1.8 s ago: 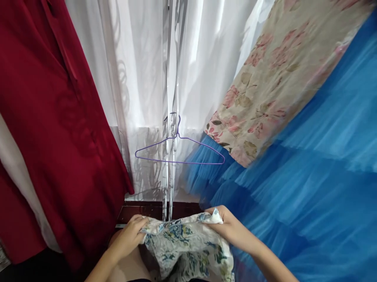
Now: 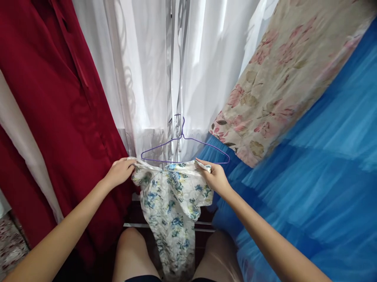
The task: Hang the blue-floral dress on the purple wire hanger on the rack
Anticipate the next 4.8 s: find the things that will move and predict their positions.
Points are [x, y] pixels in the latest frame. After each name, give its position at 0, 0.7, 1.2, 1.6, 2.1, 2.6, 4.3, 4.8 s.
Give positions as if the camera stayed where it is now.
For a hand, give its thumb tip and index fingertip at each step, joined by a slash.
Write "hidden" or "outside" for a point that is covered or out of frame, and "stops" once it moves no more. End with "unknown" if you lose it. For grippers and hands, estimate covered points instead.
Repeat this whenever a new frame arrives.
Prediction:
white dress with blue floral print: [172, 204] [172, 191] [183, 197] [182, 198] [190, 200] [184, 200] hidden hidden
purple wire hanger: [184, 147] [183, 148] [186, 148] [184, 146] [183, 147] [182, 145] hidden [167, 151]
left hand: [134, 166]/[140, 166] [139, 155]/[142, 158] [150, 152]/[156, 149] [149, 151]/[155, 152] [151, 157]/[152, 156] [136, 164]/[136, 162] unknown
right hand: [199, 166]/[194, 162] [195, 171]/[193, 173] [225, 170]/[220, 156] [219, 157]/[218, 156] [217, 152]/[214, 163] [232, 157]/[216, 161] [205, 250]/[193, 252] [197, 251]/[191, 241]

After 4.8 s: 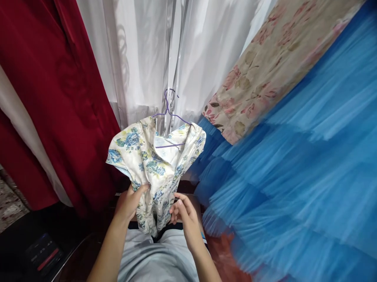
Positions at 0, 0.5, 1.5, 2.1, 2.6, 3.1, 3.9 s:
white dress with blue floral print: hidden [156, 174] [158, 165] [156, 161] [160, 160] [163, 191] [177, 169]
right hand: [178, 199]/[174, 194] [171, 176]/[171, 184] [167, 125]/[167, 129] [163, 129]/[167, 136] [163, 150]/[167, 156] [163, 181]/[165, 169] [192, 118]/[194, 125]

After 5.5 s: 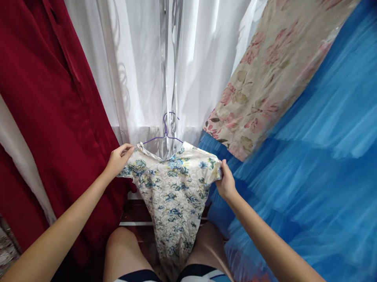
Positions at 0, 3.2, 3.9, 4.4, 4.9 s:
white dress with blue floral print: [173, 196] [175, 195] [172, 194] [185, 189] [178, 184]
left hand: [135, 148]/[136, 148] [175, 248]/[174, 235] [169, 246]/[166, 232] [188, 225]/[187, 216] [183, 224]/[185, 215]
right hand: [220, 158]/[209, 161] [179, 252]/[175, 246] [183, 217]/[185, 230] [190, 229]/[195, 242] [184, 225]/[181, 234]

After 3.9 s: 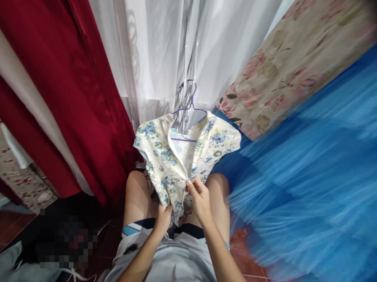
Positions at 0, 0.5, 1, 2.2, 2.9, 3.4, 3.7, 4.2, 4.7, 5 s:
white dress with blue floral print: [180, 163] [193, 158] [187, 155] [189, 154] [185, 146] [191, 156] [200, 159] [200, 149] [200, 171] [202, 184]
left hand: [173, 201]/[172, 192] [193, 187]/[193, 180] [189, 186]/[191, 180] [179, 154]/[182, 147] [167, 104]/[168, 108] [156, 139]/[157, 141] [172, 157]/[171, 159] [187, 148]/[190, 151] [200, 164]/[209, 162] [191, 173]/[198, 175]
right hand: [190, 180]/[191, 190] [195, 189]/[198, 199] [191, 185]/[187, 192] [196, 134]/[192, 140] [187, 144]/[185, 150] [194, 162]/[193, 169] [204, 168]/[204, 176] [193, 170]/[196, 161] [188, 182]/[193, 165] [199, 189]/[197, 181]

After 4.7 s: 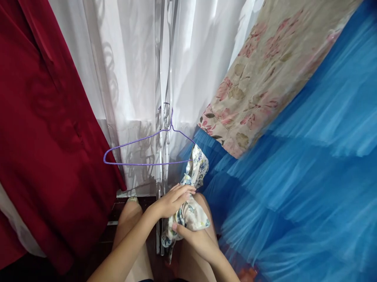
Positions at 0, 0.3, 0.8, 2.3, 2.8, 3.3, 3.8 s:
white dress with blue floral print: [187, 205] [192, 220] [177, 235] [159, 186] [153, 192] [168, 187] [171, 189]
purple wire hanger: [165, 144] [165, 144] [165, 144] [165, 144] [167, 141] [172, 137] [171, 139]
left hand: [187, 196]/[197, 192] [178, 204]/[188, 206] unknown
right hand: [175, 224]/[179, 196] [189, 233]/[187, 218] [188, 234]/[194, 243] [193, 166]/[189, 159] [189, 165]/[192, 168] [206, 158]/[211, 142] [206, 165]/[210, 164]

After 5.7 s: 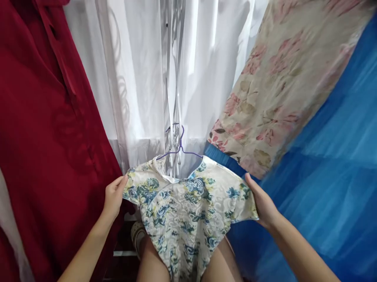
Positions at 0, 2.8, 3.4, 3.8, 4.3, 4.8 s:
white dress with blue floral print: [187, 211] [162, 222] [169, 208] [172, 208] [175, 199] [183, 205]
left hand: [128, 176]/[131, 176] [120, 268]/[128, 249] [184, 253]/[193, 245] [183, 253]/[188, 255] [183, 220]/[187, 220] [175, 166]/[175, 166]
right hand: [235, 175]/[220, 175] [190, 246]/[195, 266] [190, 254]/[192, 270] [195, 253]/[194, 268] [189, 262]/[189, 271] [196, 261]/[195, 265]

